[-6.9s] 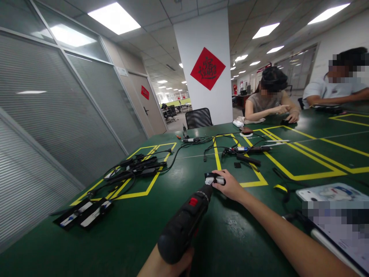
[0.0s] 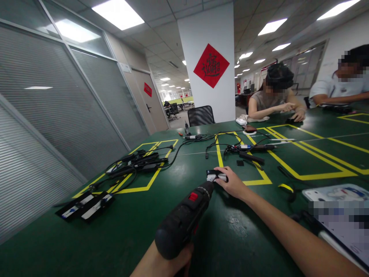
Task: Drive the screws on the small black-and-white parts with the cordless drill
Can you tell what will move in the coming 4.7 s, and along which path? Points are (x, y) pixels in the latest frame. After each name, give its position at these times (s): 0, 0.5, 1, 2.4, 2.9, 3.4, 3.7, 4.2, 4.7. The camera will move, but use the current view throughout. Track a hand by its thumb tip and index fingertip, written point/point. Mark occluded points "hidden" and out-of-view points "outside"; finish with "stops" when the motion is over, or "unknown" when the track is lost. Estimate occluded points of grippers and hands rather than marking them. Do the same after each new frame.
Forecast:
left hand: (194, 228)/(203, 204) (188, 236)/(199, 211) (193, 225)/(203, 201) (194, 226)/(203, 200) (192, 231)/(200, 207) unknown

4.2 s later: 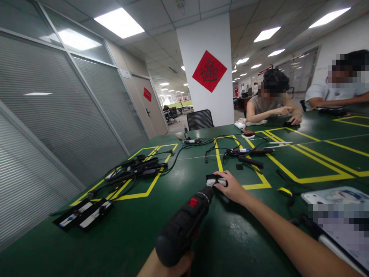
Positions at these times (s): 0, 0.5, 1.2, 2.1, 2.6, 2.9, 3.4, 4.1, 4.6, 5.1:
left hand: (190, 237)/(199, 222) (192, 231)/(203, 220) (191, 238)/(198, 225) (186, 237)/(194, 235) (191, 235)/(199, 231) (187, 240)/(196, 234) (194, 215)/(206, 208) (191, 221)/(201, 209) (193, 229)/(204, 218) (186, 243)/(195, 236)

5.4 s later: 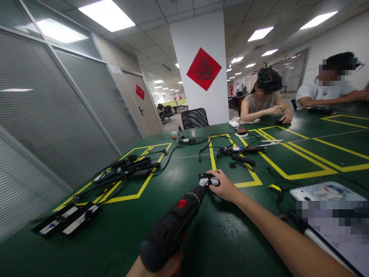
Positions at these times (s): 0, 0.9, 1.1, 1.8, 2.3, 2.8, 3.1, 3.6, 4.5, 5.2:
left hand: (177, 249)/(185, 241) (181, 236)/(191, 225) (184, 229)/(196, 217) (182, 228)/(196, 213) (181, 231)/(193, 220) (183, 225)/(189, 208) (180, 223)/(188, 205) (181, 228)/(189, 221) unknown

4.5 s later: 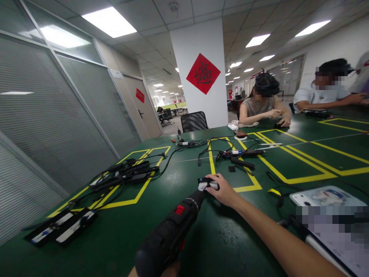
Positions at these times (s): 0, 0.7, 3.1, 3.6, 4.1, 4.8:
black and red cordless drill: hidden (169, 236) hidden (166, 248) (169, 244) hidden

